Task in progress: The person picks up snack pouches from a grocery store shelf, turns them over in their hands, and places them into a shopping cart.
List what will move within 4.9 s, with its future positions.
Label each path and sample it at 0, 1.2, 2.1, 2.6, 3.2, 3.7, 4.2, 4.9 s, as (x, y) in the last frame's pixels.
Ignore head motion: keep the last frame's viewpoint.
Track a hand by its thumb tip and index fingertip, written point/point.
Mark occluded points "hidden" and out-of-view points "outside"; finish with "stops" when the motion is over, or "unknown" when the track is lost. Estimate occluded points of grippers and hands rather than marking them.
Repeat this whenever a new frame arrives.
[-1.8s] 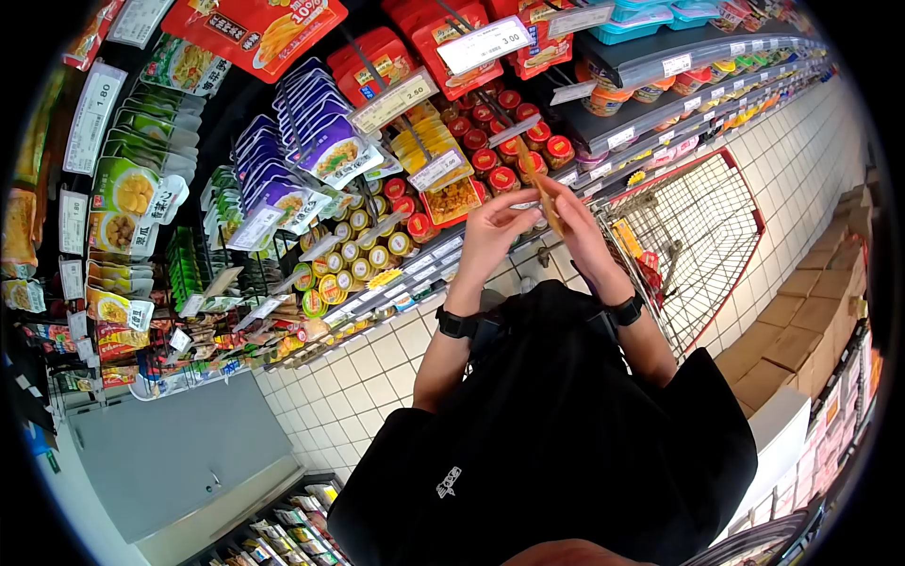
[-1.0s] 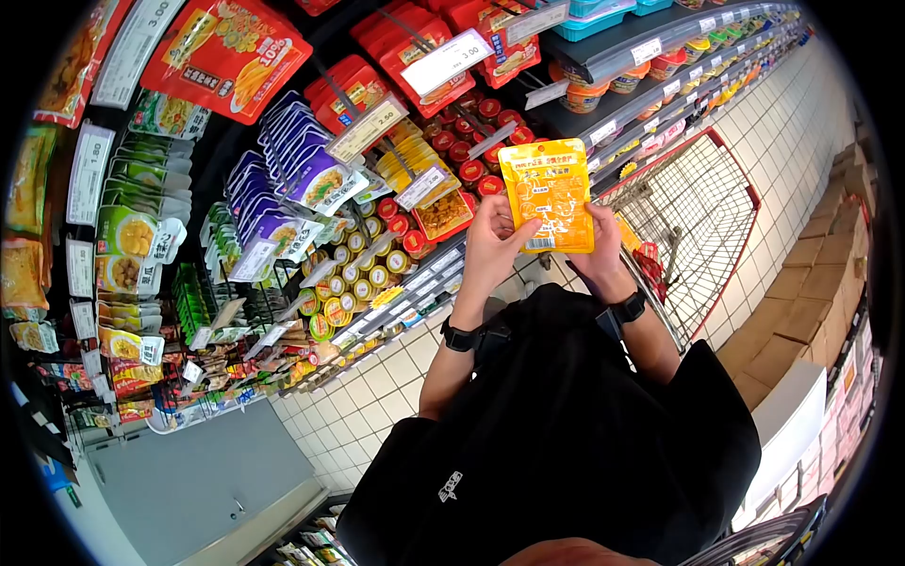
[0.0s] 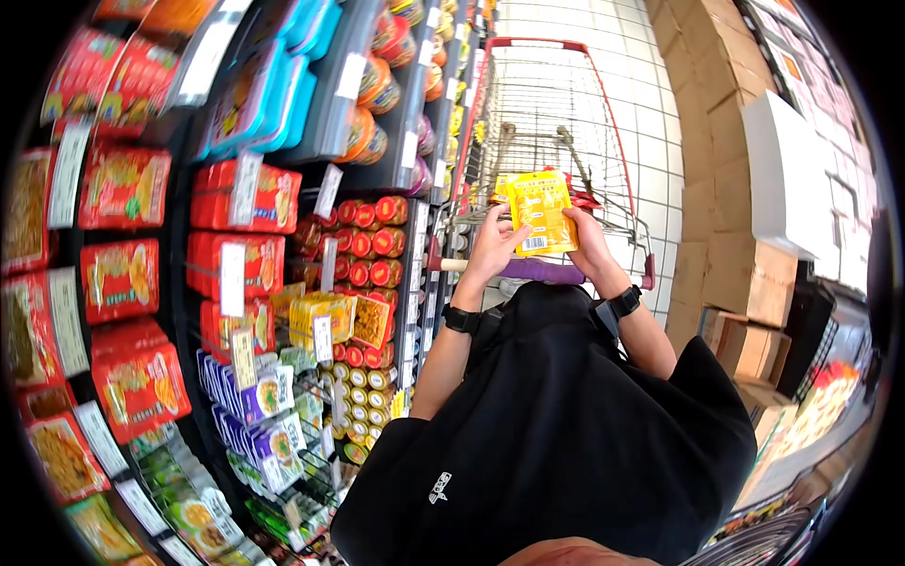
yellow snack pouch: hidden hidden hidden (332, 327) (342, 330) (343, 338) (360, 329) (359, 313)
left hand: (528, 228)/(515, 208) (510, 219)/(513, 212) (352, 353)/(343, 349) (344, 342)/(322, 351) (351, 340)/(331, 345) (344, 353)/(347, 353) (361, 345)/(361, 341) (363, 330)/(363, 327)
right hand: (568, 209)/(550, 205) (556, 216)/(541, 216) (362, 300)/(356, 302) (347, 319)/(328, 304) (355, 321)/(339, 308) (355, 316)/(358, 313) (373, 309)/(378, 306) (380, 293)/(370, 281)

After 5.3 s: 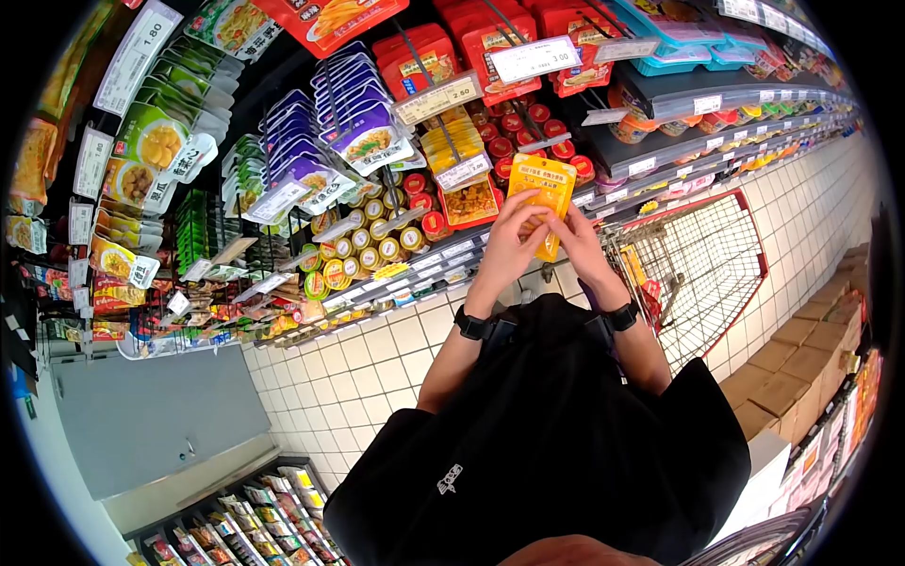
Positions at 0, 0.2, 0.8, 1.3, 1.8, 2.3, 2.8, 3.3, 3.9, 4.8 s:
yellow snack pouch: (542, 198) (547, 209) (600, 220) (670, 284) (661, 340) (665, 341) (671, 326) hidden hidden hidden
left hand: (548, 229)/(549, 210) (540, 221)/(534, 200) (575, 227)/(568, 212) (654, 271)/(651, 265) (660, 326)/(659, 315) (661, 322)/(655, 319) (660, 304)/(655, 305) (587, 213)/(595, 222) (444, 200)/(419, 185) (462, 171)/(424, 146)
right hand: (550, 219)/(544, 197) (567, 212)/(556, 202) (622, 232)/(610, 214) (671, 302)/(673, 289) (664, 354)/(658, 346) (661, 358)/(654, 347) (661, 339)/(652, 328) (623, 260)/(607, 253) (498, 190)/(497, 166) (467, 157)/(473, 121)

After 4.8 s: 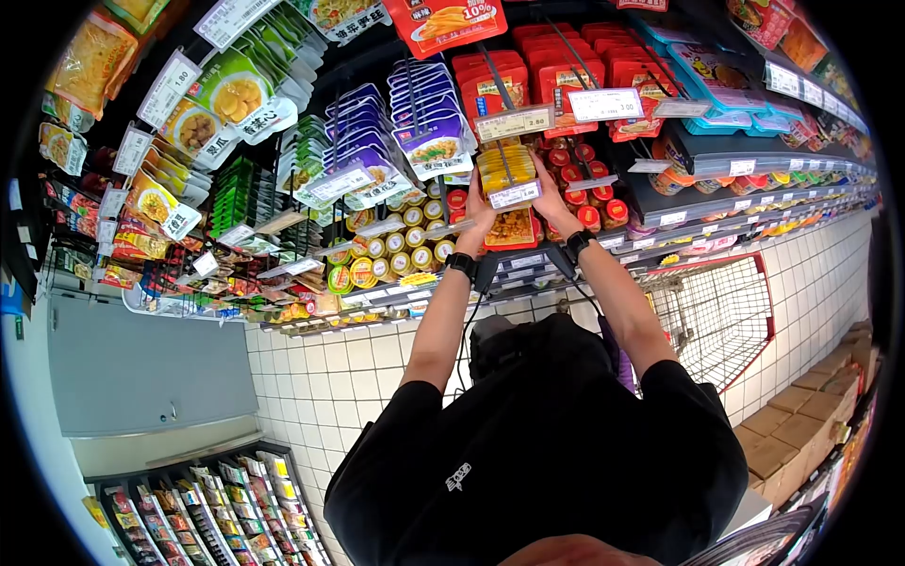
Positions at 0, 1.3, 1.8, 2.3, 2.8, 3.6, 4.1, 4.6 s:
yellow snack pouch: (511, 185) (521, 233) (557, 252) (566, 248) (579, 251) (599, 257) (646, 283) (681, 358)
left hand: (511, 195)/(478, 164) (510, 228)/(514, 228) (542, 250)/(547, 247) (555, 248)/(560, 245) (569, 270)/(575, 245) (578, 267)/(574, 267) (628, 280)/(618, 285) (673, 346)/(664, 350)
right hand: (519, 183)/(529, 150) (545, 220)/(544, 211) (581, 246)/(583, 236) (582, 256)/(593, 232) (601, 255)/(580, 244) (618, 264)/(604, 259) (658, 293)/(648, 288) (690, 371)/(683, 361)

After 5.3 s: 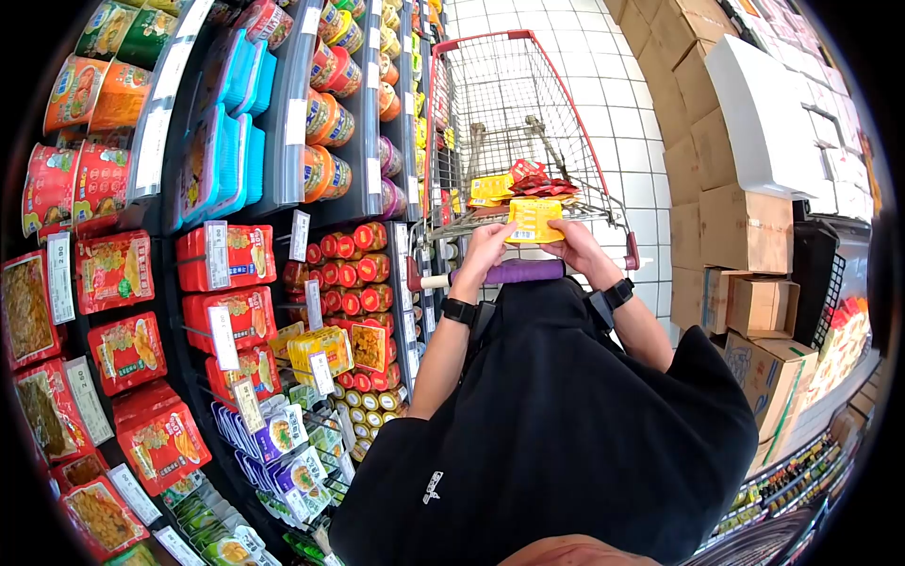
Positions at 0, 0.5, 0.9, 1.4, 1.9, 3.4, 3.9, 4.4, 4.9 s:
yellow snack pouch: hidden hidden hidden hidden (323, 357) (340, 367) (354, 368) (397, 361) (384, 379)
left hand: (515, 224)/(514, 237) (507, 229)/(512, 240) (466, 235)/(477, 252) (381, 337)/(389, 333) (344, 377)/(328, 385) (347, 385)/(349, 382) (359, 383)/(362, 381) (402, 377)/(405, 374) (387, 397)/(387, 389)
right hand: (551, 220)/(543, 224) (543, 221)/(531, 225) (505, 223)/(494, 228) (397, 302)/(394, 309) (335, 349)/(320, 335) (337, 353)/(337, 349) (353, 354)/(355, 350) (395, 343)/(395, 342) (383, 361)/(385, 359)

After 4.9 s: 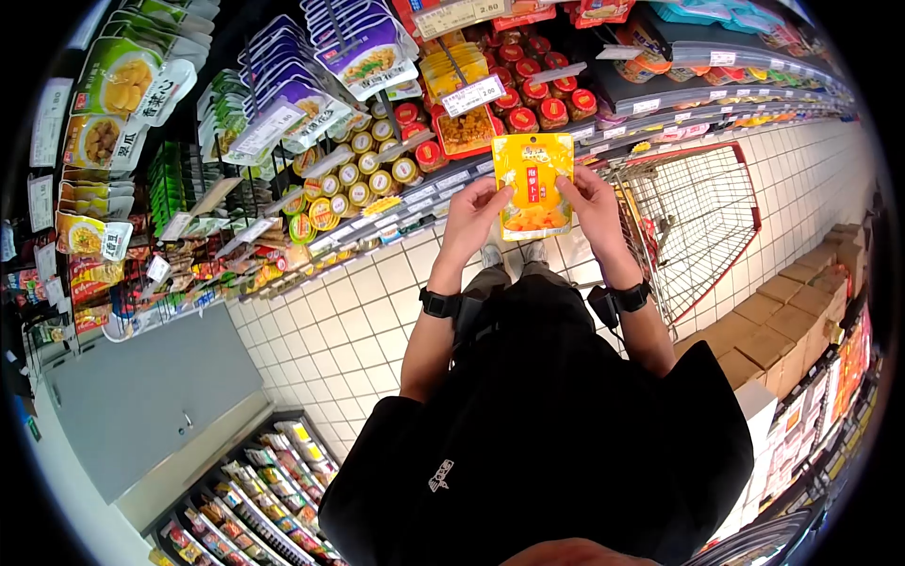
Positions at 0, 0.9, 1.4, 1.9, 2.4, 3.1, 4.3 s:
yellow snack pouch: (533, 185) (567, 143) (580, 132) (565, 147) (556, 160) (534, 152) (666, 255)
left hand: (507, 194)/(511, 189) (540, 149)/(541, 150) (570, 147)/(573, 122) (558, 165)/(543, 144) (533, 162)/(534, 163) (506, 162)/(507, 160) (668, 240)/(655, 244)
right hand: (561, 181)/(555, 180) (599, 156)/(604, 142) (599, 128)/(573, 115) (600, 144)/(567, 136) (579, 157)/(559, 164) (547, 164)/(538, 161) (668, 268)/(658, 258)

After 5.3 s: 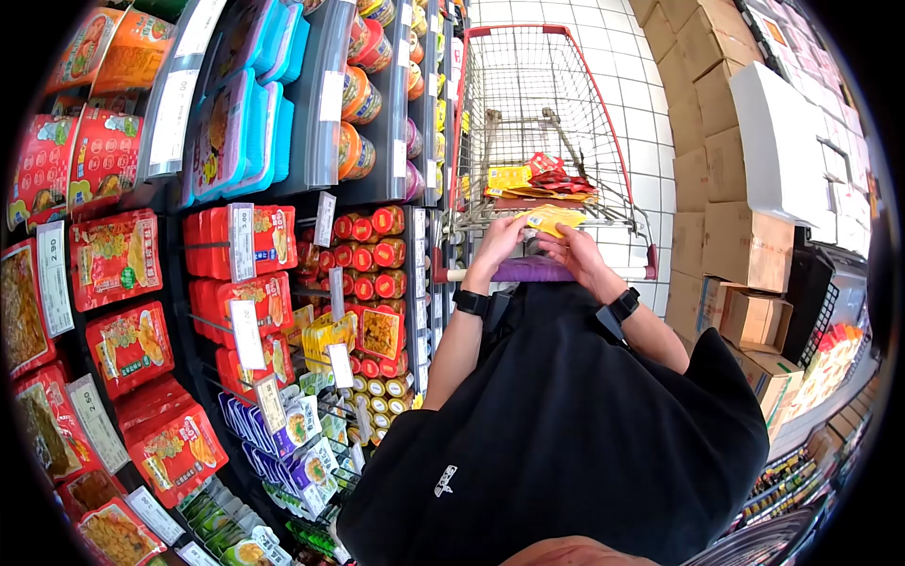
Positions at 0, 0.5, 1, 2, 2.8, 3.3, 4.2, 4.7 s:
yellow snack pouch: (553, 221) (516, 207) hidden hidden hidden hidden hidden hidden
yellow snack pouch: hidden hidden hidden (334, 342) (349, 351) (367, 354) (379, 378) (374, 366)
left hand: (527, 215)/(524, 232) (491, 219)/(494, 237) (381, 311)/(398, 317) (339, 355)/(320, 361) (354, 363)/(339, 366) (360, 373)/(361, 369) (376, 390)/(375, 380) (394, 387)/(376, 373)
right hand: (561, 224)/(547, 228) (531, 219)/(521, 226) (430, 270)/(428, 279) (338, 339)/(316, 325) (349, 342)/(342, 330) (359, 335)/(357, 330) (387, 366)/(369, 349) (382, 368)/(377, 355)

